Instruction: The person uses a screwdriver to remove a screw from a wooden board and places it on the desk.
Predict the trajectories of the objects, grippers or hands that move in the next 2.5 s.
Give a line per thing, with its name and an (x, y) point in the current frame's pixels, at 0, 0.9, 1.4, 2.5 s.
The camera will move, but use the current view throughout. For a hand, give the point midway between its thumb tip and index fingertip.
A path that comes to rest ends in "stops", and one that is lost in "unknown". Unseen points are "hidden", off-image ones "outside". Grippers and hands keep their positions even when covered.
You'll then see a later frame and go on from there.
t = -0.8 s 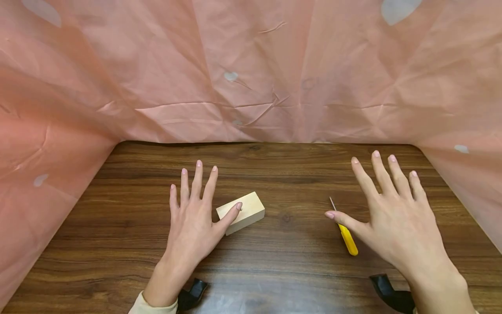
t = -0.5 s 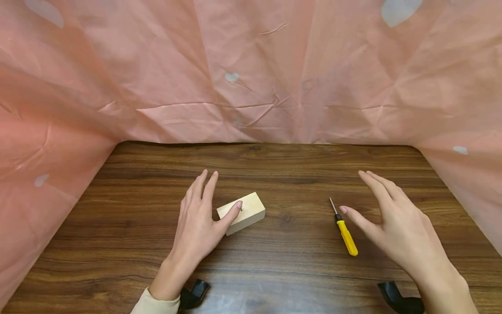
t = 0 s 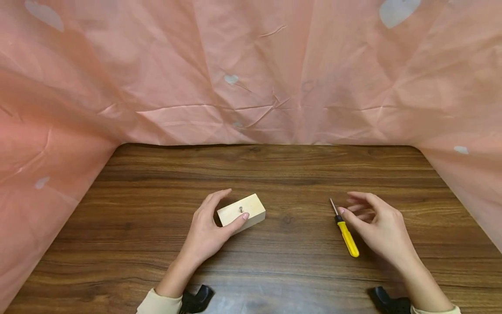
yellow-handled screwdriver: (344, 230) (345, 230) (342, 229) (300, 205)
left hand: (244, 203) (246, 216) stops
right hand: (348, 201) (345, 219) (342, 228) (298, 206)

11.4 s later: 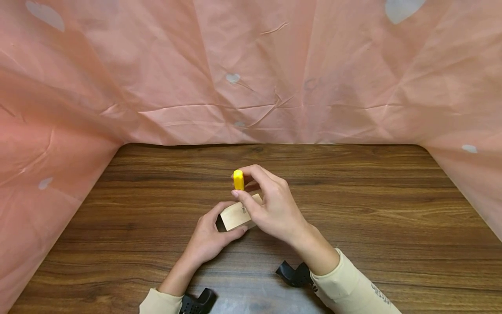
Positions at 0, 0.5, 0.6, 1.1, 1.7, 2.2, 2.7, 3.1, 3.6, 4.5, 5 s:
right hand: (238, 186) (236, 188) (236, 188) (237, 187) (239, 184) (237, 187) (239, 185) (240, 185) (241, 185) (242, 176) (242, 181)

